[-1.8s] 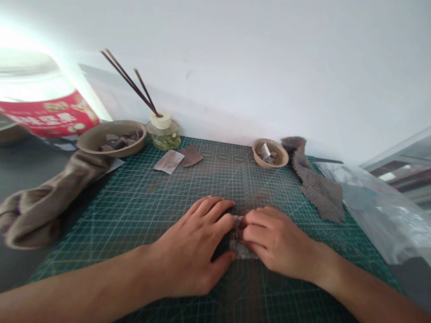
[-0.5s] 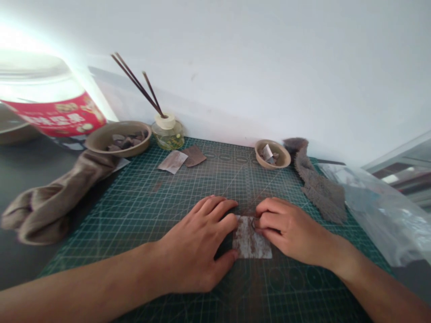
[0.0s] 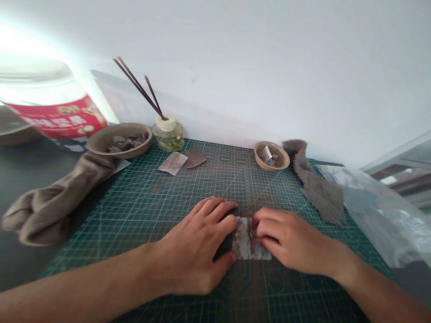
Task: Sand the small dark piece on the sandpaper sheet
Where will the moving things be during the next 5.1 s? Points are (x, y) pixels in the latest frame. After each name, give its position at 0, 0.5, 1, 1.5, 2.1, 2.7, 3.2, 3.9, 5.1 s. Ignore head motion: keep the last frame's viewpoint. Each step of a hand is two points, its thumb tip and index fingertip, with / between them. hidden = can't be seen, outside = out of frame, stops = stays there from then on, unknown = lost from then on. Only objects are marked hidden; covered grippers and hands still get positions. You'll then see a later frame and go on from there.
small dark brown piece: (254, 233) (245, 220) (246, 244) (252, 226) (258, 232) (254, 222) (241, 230) (251, 227) (282, 194)
left hand: (230, 255)/(235, 234) (229, 254)/(235, 234) (228, 256)/(235, 236) (229, 258)/(234, 235) (229, 257)/(235, 234) (229, 256)/(235, 233) (228, 255)/(235, 234) (229, 254)/(236, 232) (283, 201)/(288, 193)
right hand: (256, 236)/(256, 243) (254, 232)/(253, 238) (254, 239)/(252, 245) (255, 236)/(255, 245) (257, 240)/(257, 248) (254, 236)/(254, 243) (249, 239)/(249, 243) (252, 235)/(250, 240) (293, 199)/(287, 182)

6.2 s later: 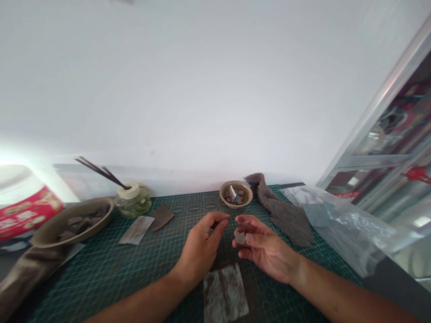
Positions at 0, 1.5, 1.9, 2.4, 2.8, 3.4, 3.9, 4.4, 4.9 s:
left hand: (226, 221)/(229, 220) (238, 246)/(245, 235) (236, 243)/(238, 248) (241, 252)/(237, 252) (240, 249)/(236, 241) (240, 251)/(236, 240) (237, 253)/(241, 241) (235, 255)/(245, 235) (235, 256)/(238, 244)
right hand: (245, 240)/(240, 220) (248, 240)/(243, 223) (247, 241)/(243, 226) (248, 247)/(243, 238) (246, 249)/(239, 234) (246, 251)/(240, 238) (245, 256)/(240, 242) (244, 255)/(239, 241) (246, 250)/(242, 238)

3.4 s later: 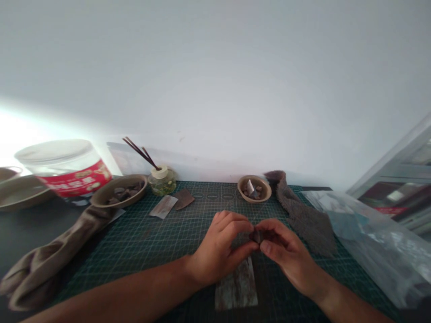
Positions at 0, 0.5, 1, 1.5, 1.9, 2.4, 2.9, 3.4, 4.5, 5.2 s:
small dark brown piece: (257, 236) (258, 239) (256, 238) (255, 238) (258, 240) (258, 239) (244, 267) (237, 270) (239, 290) (236, 288)
left hand: (255, 244)/(252, 232) (251, 245)/(258, 234) (250, 247)/(263, 229) (250, 248)/(253, 237) (257, 250)/(255, 243) (254, 236)/(257, 240) (224, 253)/(231, 247) (217, 295)/(227, 265) (214, 301)/(223, 271) (214, 303)/(222, 272)
right hand: (262, 245)/(256, 232) (260, 249)/(256, 235) (260, 248)/(255, 234) (262, 244)/(258, 231) (265, 243)/(260, 233) (265, 243)/(259, 232) (242, 280)/(239, 269) (242, 280)/(235, 267) (239, 285)/(240, 295) (242, 283)/(245, 292)

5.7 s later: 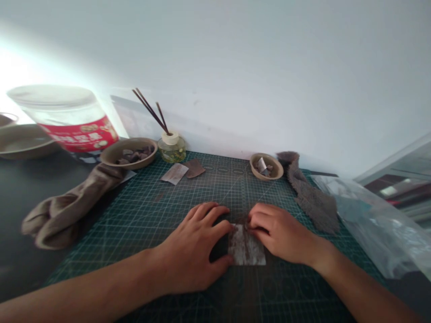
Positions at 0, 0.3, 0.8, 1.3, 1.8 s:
small dark brown piece: (248, 225) (245, 227) (248, 257) (252, 232) (242, 254)
right hand: (252, 239)/(255, 246) (253, 241)/(255, 249) (253, 253)/(256, 260) (254, 244)/(256, 252) (252, 250)/(254, 257)

